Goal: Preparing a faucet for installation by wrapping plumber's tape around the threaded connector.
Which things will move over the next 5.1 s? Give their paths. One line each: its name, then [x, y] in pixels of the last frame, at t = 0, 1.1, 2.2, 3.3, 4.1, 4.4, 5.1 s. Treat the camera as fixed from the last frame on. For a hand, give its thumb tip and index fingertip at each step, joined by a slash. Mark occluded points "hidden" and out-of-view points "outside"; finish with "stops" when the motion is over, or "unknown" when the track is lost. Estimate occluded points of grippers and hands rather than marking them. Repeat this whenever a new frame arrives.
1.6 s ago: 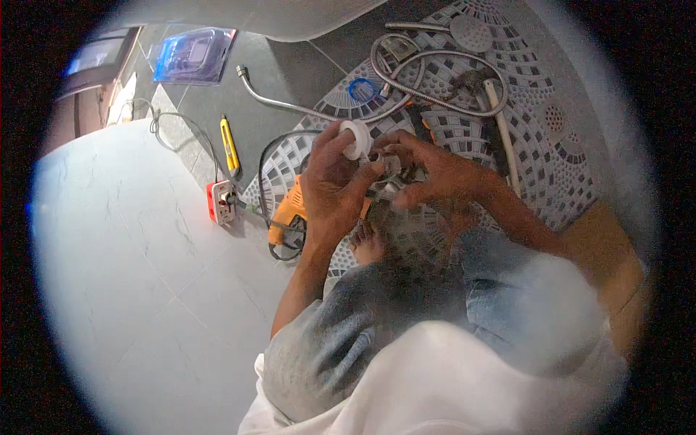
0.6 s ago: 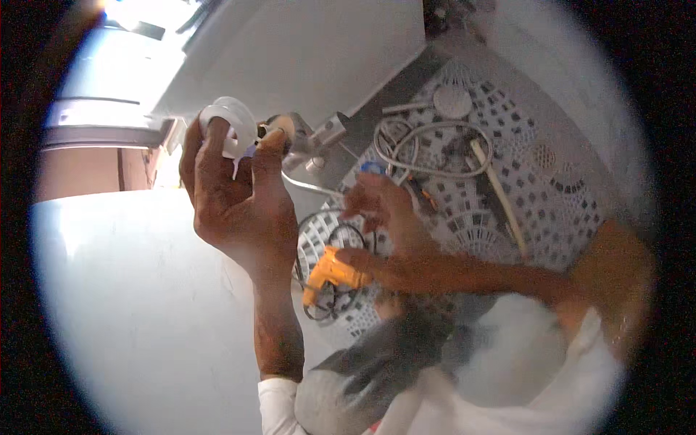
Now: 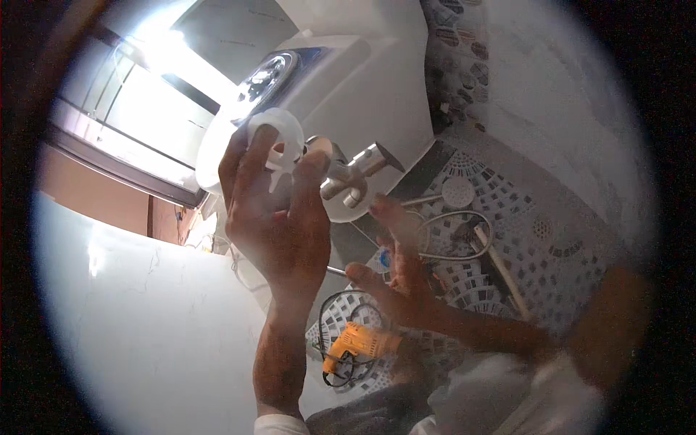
white plumber's tape spool: [276, 139] [301, 192] [309, 211] [318, 216] [343, 230] [338, 234] [343, 251]
steel faucet: [347, 175] [362, 223] [376, 229] [375, 237] [376, 268] [376, 266] [381, 264]
left hand: [317, 155]/[290, 135] [325, 200]/[306, 189] [348, 238]/[307, 206] [332, 245]/[315, 212] [359, 255]/[340, 225] [351, 257]/[338, 229] [333, 244]/[340, 244]
right hand: [351, 270]/[371, 208] [384, 199]/[361, 185] [370, 252]/[354, 215] [365, 256]/[358, 218] [372, 256]/[360, 252] [374, 261]/[367, 253] [359, 278]/[373, 266]

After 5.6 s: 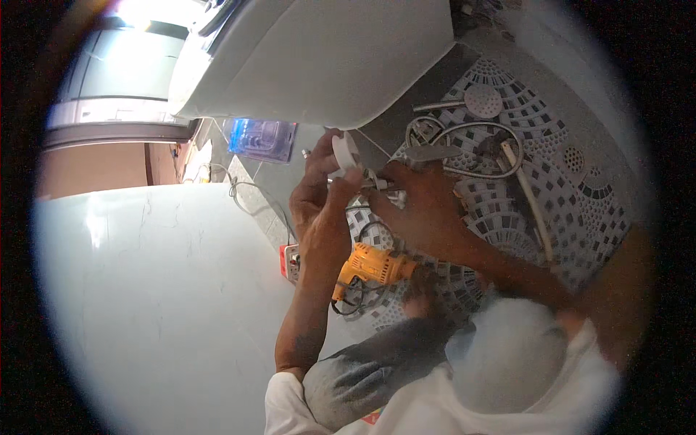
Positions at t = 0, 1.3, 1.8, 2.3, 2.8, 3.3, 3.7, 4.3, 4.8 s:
white plumber's tape spool: [347, 154] [351, 179] [343, 175] [347, 192] [348, 220] [339, 179] [350, 224] [333, 193] [345, 198]
steel faucet: [400, 179] [392, 193] [397, 182] [399, 179] [404, 181] [388, 208] [399, 185] [392, 199] [392, 209]
left hand: [353, 175]/[352, 158] [342, 163]/[358, 167] [354, 195]/[360, 180] [346, 199]/[354, 187] [356, 252]/[359, 229] [335, 187]/[346, 179] [357, 246]/[356, 229] [347, 215]/[354, 200] [340, 197]/[349, 177]
right hand: [376, 198]/[382, 174] [365, 224]/[375, 188] [386, 203]/[381, 182] [397, 198]/[392, 166] [387, 201]/[386, 175] [381, 232]/[373, 207] [389, 206]/[385, 179] [391, 224]/[379, 195] [386, 233]/[376, 203]

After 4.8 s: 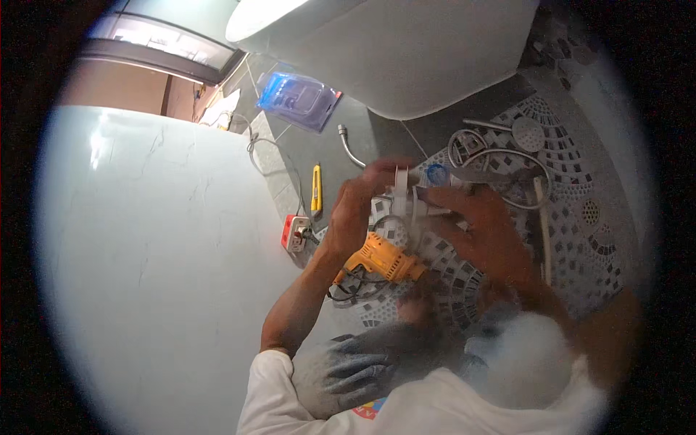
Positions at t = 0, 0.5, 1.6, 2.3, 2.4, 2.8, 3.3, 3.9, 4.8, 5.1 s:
white plumber's tape spool: [400, 184] [404, 215] [407, 168] [407, 179] [411, 169] [411, 216] [419, 182] [408, 180] [437, 233] [409, 198]
steel faucet: [444, 209] [463, 191] [449, 206] [451, 211] [450, 212] [468, 193] [459, 203] [464, 209] [484, 186] [473, 188]
left hand: [401, 181]/[406, 164] [397, 242]/[408, 221] [413, 185]/[425, 180] [400, 180]/[417, 173] [414, 182]/[424, 171] [403, 240]/[412, 213] [434, 221]/[428, 199] [402, 187]/[415, 178] [454, 270]/[439, 236] [426, 222]/[425, 204]
right hand: [432, 231]/[429, 198] [448, 209]/[451, 180] [437, 229]/[434, 198] [437, 230]/[435, 201] [439, 232]/[434, 204] [451, 212]/[455, 183] [445, 218]/[442, 196] [445, 228]/[446, 203] [467, 194]/[475, 165] [466, 190]/[468, 163]

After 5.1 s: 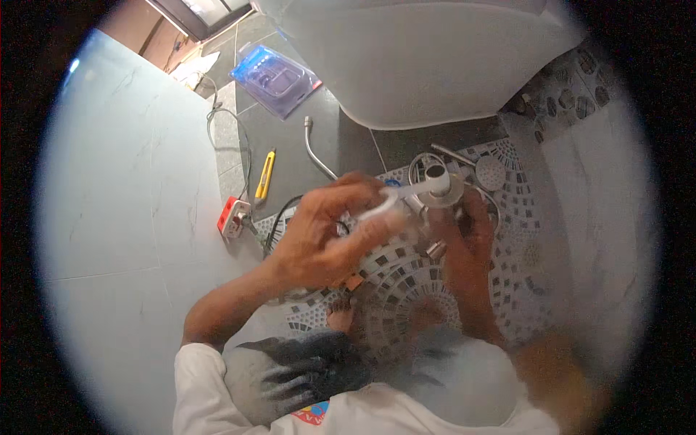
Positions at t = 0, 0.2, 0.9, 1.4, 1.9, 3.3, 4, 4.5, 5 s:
white plumber's tape spool: [380, 209] [375, 195] [396, 187] [394, 227] [369, 196] [355, 199] [357, 199] [364, 198] [366, 172]
steel faucet: [437, 211] [423, 211] [423, 219] [444, 206] [430, 211] [424, 215] [401, 239] [398, 239] [388, 230]
left hand: [396, 236]/[391, 217] [370, 203]/[374, 204] [394, 224]/[399, 201] [401, 261]/[396, 235] [377, 197]/[372, 204] [370, 210]/[363, 202] [363, 204]/[357, 199] [368, 181]/[371, 193] [375, 186]/[373, 182]
right hand: [430, 212]/[437, 186] [422, 206]/[423, 183] [399, 234]/[405, 209] [426, 214]/[437, 194] [431, 204]/[429, 192] [417, 209]/[415, 203] [414, 221]/[404, 210] [387, 251]/[386, 229] [380, 255]/[383, 230]

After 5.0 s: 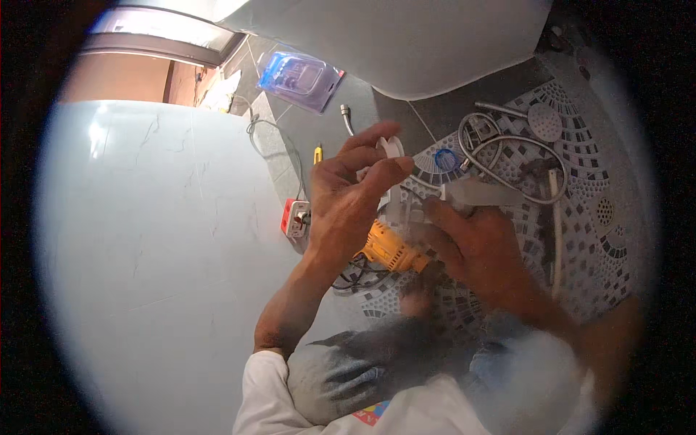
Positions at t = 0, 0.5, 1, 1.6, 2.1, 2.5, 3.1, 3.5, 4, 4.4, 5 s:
white plumber's tape spool: [391, 154] [411, 182] [424, 199] [411, 190] [410, 163] [438, 194] [402, 177] [416, 163] [418, 189] [415, 162] [419, 198]
steel faucet: [435, 211] [474, 184] [492, 177] [481, 187] [462, 201] [475, 187] [461, 198] [470, 192] [480, 183] [451, 207] [493, 181]
left hand: [403, 168]/[404, 163] [423, 224]/[428, 197] [420, 230]/[424, 203] [405, 179]/[422, 183] [421, 189]/[424, 180] [426, 228]/[430, 196] [389, 170]/[418, 170] [428, 199]/[425, 183] [403, 213]/[415, 184] [415, 183]/[421, 171] [421, 230]/[425, 205]
right hand: [430, 239]/[428, 212] [457, 206]/[463, 176] [466, 196]/[478, 169] [454, 203]/[469, 179] [435, 222]/[437, 195] [453, 198]/[463, 177] [435, 222]/[447, 194] [443, 210]/[451, 184] [453, 199]/[464, 182] [434, 232]/[438, 199] [468, 196]/[480, 169]

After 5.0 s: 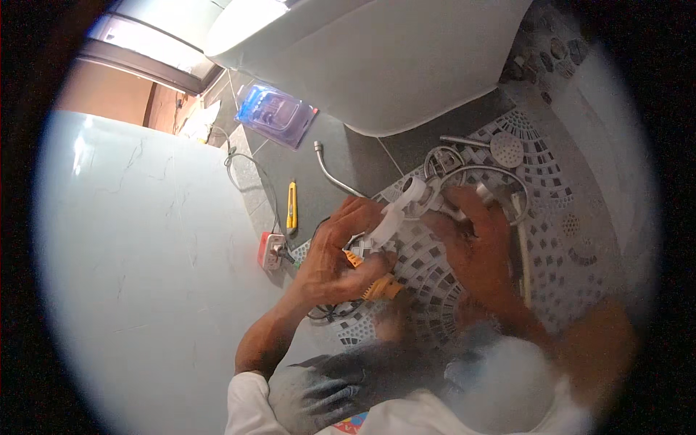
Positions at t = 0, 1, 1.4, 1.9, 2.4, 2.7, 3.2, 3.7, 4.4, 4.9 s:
white plumber's tape spool: [385, 227] [382, 210] [374, 209] [383, 206] [406, 227] [388, 229] [382, 206] [383, 199] [393, 233] [376, 210]
steel faucet: [451, 208] [434, 213] [418, 244] [409, 242] [445, 208] [456, 202] [424, 236] [413, 239] [455, 210] [417, 233]
left hand: [388, 255]/[390, 233] [376, 226]/[380, 213] [383, 221]/[383, 215] [383, 196]/[390, 203] [396, 253]/[398, 239] [400, 262]/[393, 236] [374, 199]/[380, 209] [392, 207]/[388, 206] [374, 256]/[389, 233] [363, 195]/[384, 206]
right hand: [429, 223]/[440, 198] [427, 210]/[429, 205] [428, 213]/[411, 210] [395, 252]/[397, 235] [421, 216]/[432, 204] [437, 207]/[443, 195] [424, 220]/[421, 216] [396, 256]/[402, 236] [430, 220]/[442, 204] [404, 258]/[408, 232]

